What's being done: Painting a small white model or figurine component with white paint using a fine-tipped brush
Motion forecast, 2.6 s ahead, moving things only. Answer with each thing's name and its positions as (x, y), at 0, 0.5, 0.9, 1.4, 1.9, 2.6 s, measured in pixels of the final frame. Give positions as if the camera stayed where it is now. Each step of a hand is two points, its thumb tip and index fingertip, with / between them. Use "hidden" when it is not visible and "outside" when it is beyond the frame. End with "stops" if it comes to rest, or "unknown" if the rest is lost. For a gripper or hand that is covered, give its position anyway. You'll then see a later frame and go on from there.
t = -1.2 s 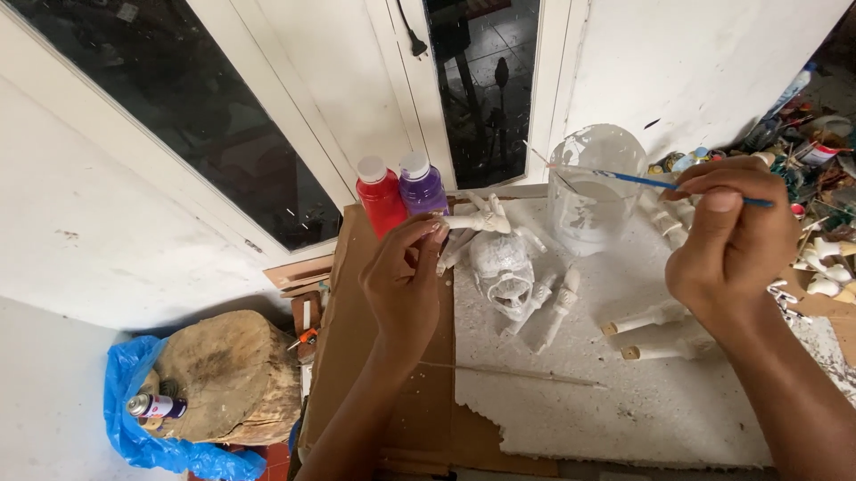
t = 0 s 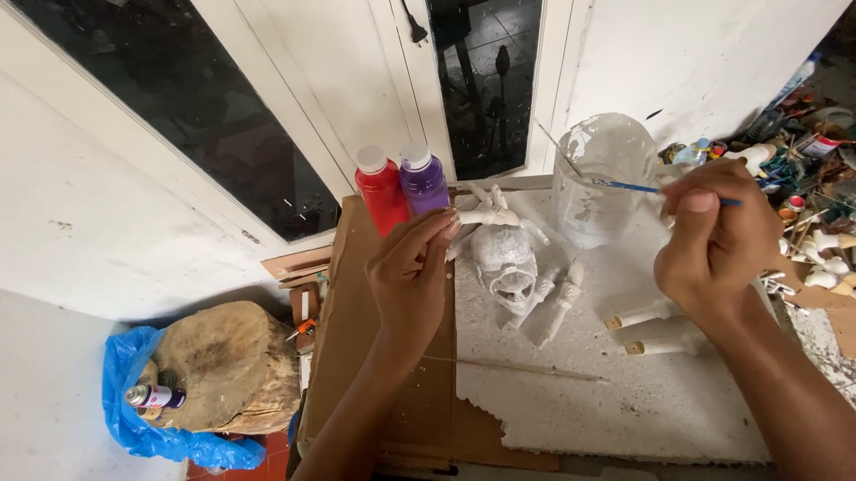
blue-handled fine paintbrush: (649, 190) (680, 175) (612, 196) (594, 201) (590, 199) (614, 204)
small white figurine limb: (487, 216) (485, 216) (476, 213) (466, 215) (464, 222) (472, 225)
left hand: (451, 228)/(452, 214) (451, 229)/(450, 216) (428, 219)/(434, 203) (415, 226)/(431, 212) (447, 235)/(448, 232) (426, 222)/(429, 210)
right hand: (699, 193)/(684, 192) (771, 190)/(736, 189) (699, 183)/(669, 195) (688, 181)/(667, 197) (684, 179)/(663, 194) (701, 182)/(686, 197)

